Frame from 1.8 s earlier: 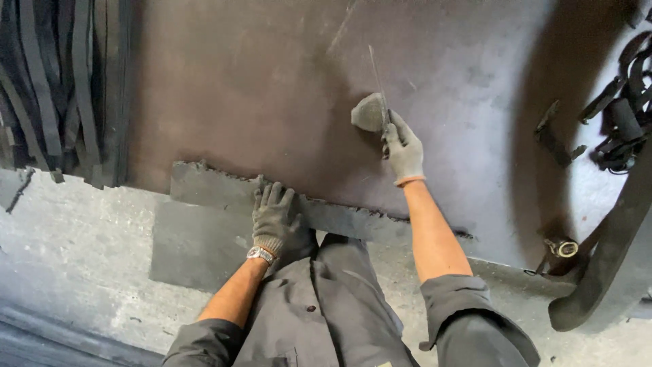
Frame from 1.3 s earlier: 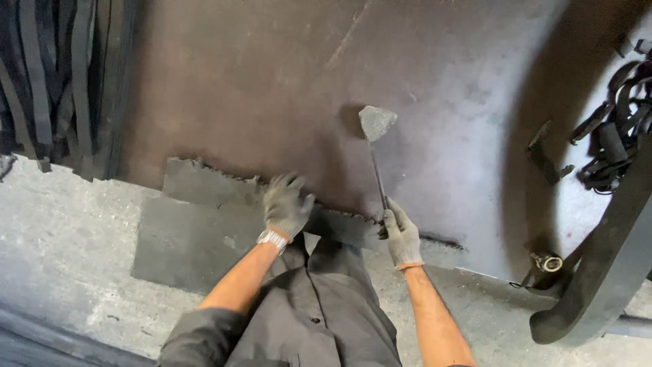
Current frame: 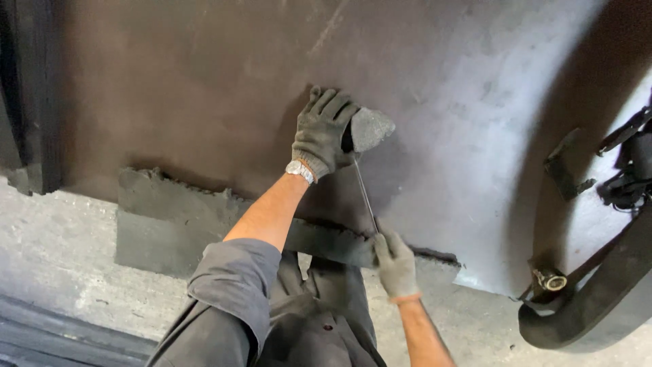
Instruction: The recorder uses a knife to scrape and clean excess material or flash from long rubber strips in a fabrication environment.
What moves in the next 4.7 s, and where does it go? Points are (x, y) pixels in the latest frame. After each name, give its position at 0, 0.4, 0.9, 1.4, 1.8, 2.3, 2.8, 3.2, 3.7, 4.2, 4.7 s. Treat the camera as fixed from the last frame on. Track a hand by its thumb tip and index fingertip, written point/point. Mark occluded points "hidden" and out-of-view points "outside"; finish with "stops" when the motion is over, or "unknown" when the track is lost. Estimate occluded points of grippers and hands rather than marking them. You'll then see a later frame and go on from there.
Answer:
large steel knife with black handle: (369, 204) (398, 133) (367, 198) (399, 116) (373, 190) (395, 137) (377, 210) (353, 202) (442, 235) (409, 242) (410, 235)
long rubber sheet with ragged edge: (290, 234) (290, 234) (290, 234) (290, 234) (290, 234) (290, 234) (290, 234) (290, 234) (311, 205) (303, 195) (306, 189)
left hand: (358, 153)/(355, 105) (355, 154)/(358, 107) (354, 147)/(358, 105) (353, 155)/(358, 106) (356, 149)/(358, 106) (356, 154)/(358, 107) (359, 147)/(361, 102) (298, 208)/(282, 188) (252, 179)/(256, 187) (264, 193)/(251, 196) (247, 189)/(238, 180)
right hand: (377, 238)/(377, 222) (408, 158)/(403, 148) (378, 235)/(376, 216) (408, 145)/(399, 141) (373, 217)/(380, 203) (406, 156)/(397, 154) (382, 244)/(387, 225) (362, 231)/(373, 211) (415, 235)/(420, 232) (416, 248)/(401, 242) (408, 222)/(389, 216)

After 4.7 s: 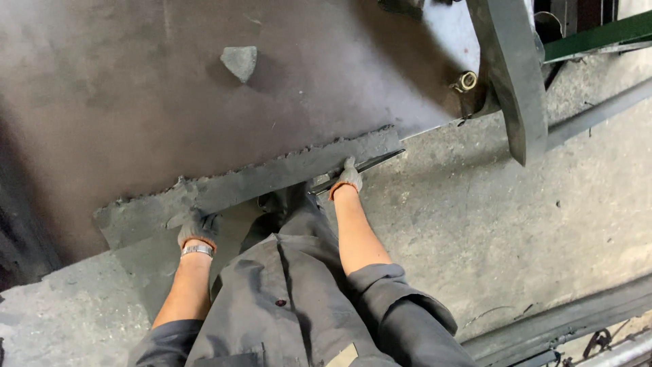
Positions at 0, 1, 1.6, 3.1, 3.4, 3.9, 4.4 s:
large steel knife with black handle: (365, 166) (360, 171) (362, 171) (282, 189) (226, 239) (191, 269) (195, 264)
long rubber sheet with ragged edge: (255, 183) (257, 185) (244, 188) (249, 219) (221, 245) (209, 270) (209, 269)
left hand: (216, 219)/(206, 219) (202, 214)/(212, 204) (263, 191)/(272, 190) (209, 235)/(220, 236) (212, 250)/(223, 251) (215, 263)/(225, 266) (215, 262)/(223, 262)
right hand: (353, 156)/(341, 167) (354, 162)/(343, 169) (353, 161)/(344, 167) (285, 205)/(295, 201) (231, 251)/(243, 243) (195, 281)/(208, 271) (199, 276)/(213, 268)

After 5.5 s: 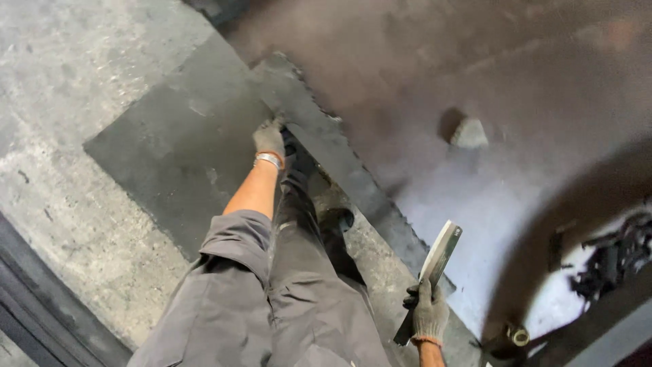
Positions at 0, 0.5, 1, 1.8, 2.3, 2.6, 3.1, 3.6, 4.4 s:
large steel knife with black handle: (432, 273) (458, 271) (454, 285) (457, 297) (457, 297) (467, 285) (383, 199) (280, 142) (250, 131)
long rubber sheet with ragged edge: (351, 178) (352, 144) (368, 154) (412, 175) (411, 170) (395, 163) (358, 170) (248, 127) (134, 112)
left hand: (282, 118)/(281, 125) (322, 138)/(321, 137) (328, 134)/(330, 136) (413, 223)/(410, 220) (416, 228)/(411, 226) (413, 224)/(407, 224) (316, 146)/(309, 157) (285, 139)/(287, 147) (265, 127)/(277, 139)
right hand: (424, 282)/(418, 282) (448, 280)/(441, 277) (442, 290)/(435, 287) (444, 300)/(434, 298) (446, 300)/(437, 298) (456, 289)/(445, 287) (383, 214)/(388, 216) (285, 153)/(300, 157) (255, 146)/(267, 142)

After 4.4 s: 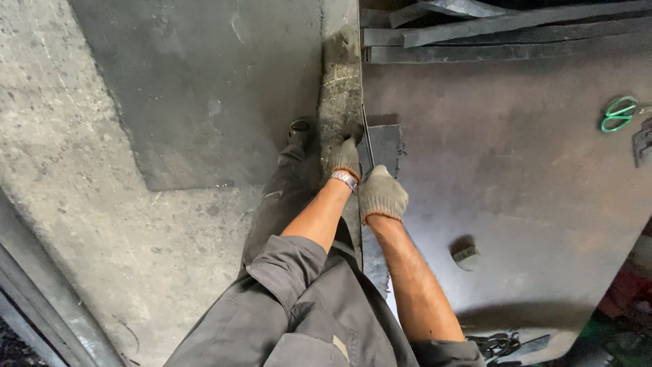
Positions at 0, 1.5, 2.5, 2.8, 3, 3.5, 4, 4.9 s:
large steel knife with black handle: (370, 155) (364, 158) (361, 160) (358, 138) (361, 166) (359, 160) (366, 161) (368, 165)
narrow dark rubber strip: hidden hidden (347, 122) (351, 127) (343, 114) (335, 120) (340, 132) (329, 126)
left hand: (359, 130)/(355, 141) (346, 143)/(343, 140) (349, 134)/(349, 135) (355, 147)/(353, 149) (344, 126)/(341, 133) (328, 120)/(333, 122) (324, 115)/(325, 117) (296, 92)/(302, 105)
right hand: (367, 178)/(378, 181) (367, 180)/(372, 184) (361, 183)/(369, 182) (361, 165)/(368, 168) (362, 188)/(369, 190) (363, 182)/(367, 182) (368, 188)/(373, 188) (373, 196)/(374, 202)

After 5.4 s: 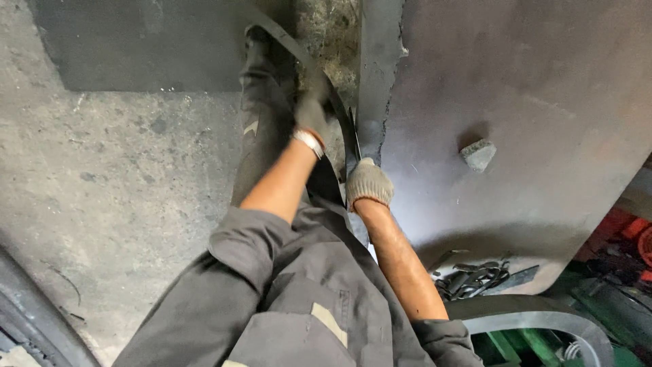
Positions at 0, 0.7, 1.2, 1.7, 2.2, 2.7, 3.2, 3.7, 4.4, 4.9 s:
large steel knife with black handle: (358, 146) (362, 132) (370, 118) (380, 167) (371, 146) (377, 133) (381, 145) (388, 173) (393, 185) (397, 183)
narrow dark rubber strip: (331, 94) (340, 106) (344, 106) (343, 110) (348, 103) (360, 108) (346, 111) (366, 120) (362, 116) (363, 123)
left hand: (324, 101)/(323, 87) (348, 122)/(345, 113) (340, 104)/(340, 101) (331, 96)/(332, 99) (367, 134)/(365, 130) (364, 121)/(368, 120) (349, 113)/(353, 114) (366, 129)/(370, 124) (372, 140)/(374, 130) (367, 136)/(369, 134)
right hand: (356, 186)/(364, 182) (368, 159)/(373, 162) (374, 162)/(380, 161) (385, 180)/(388, 186) (374, 172)/(380, 175) (383, 162)/(387, 165) (386, 177)/(388, 182) (391, 195)/(397, 197) (397, 202)/(401, 205) (397, 206)/(401, 211)

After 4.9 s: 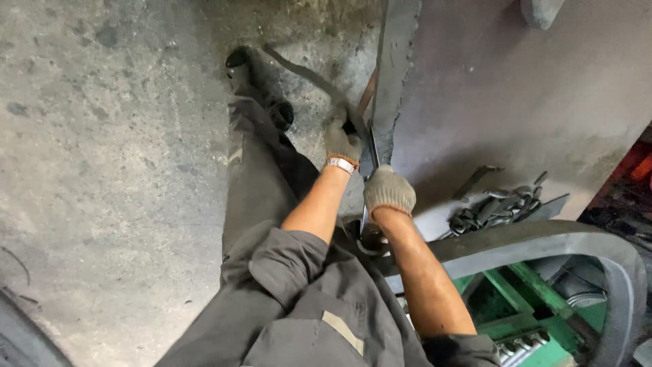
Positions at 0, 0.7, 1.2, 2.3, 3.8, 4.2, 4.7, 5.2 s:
large steel knife with black handle: (375, 154) (370, 147) (369, 152) (364, 225) (622, 250) (630, 239) outside (448, 218)
narrow dark rubber strip: (334, 94) (328, 79) (328, 74) (345, 131) (610, 266) (617, 255) outside outside
left hand: (339, 108)/(342, 105) (340, 108)/(342, 98) (353, 116)/(351, 108) (348, 142)/(356, 143) outside/(498, 362) outside/(592, 331) outside (534, 21)/(492, 4)
right hand: (377, 179)/(382, 184) (375, 171)/(379, 178) (378, 172)/(382, 174) (368, 238)/(376, 239) (632, 246)/(609, 242) (650, 236)/(627, 228) outside (452, 217)/(437, 216)

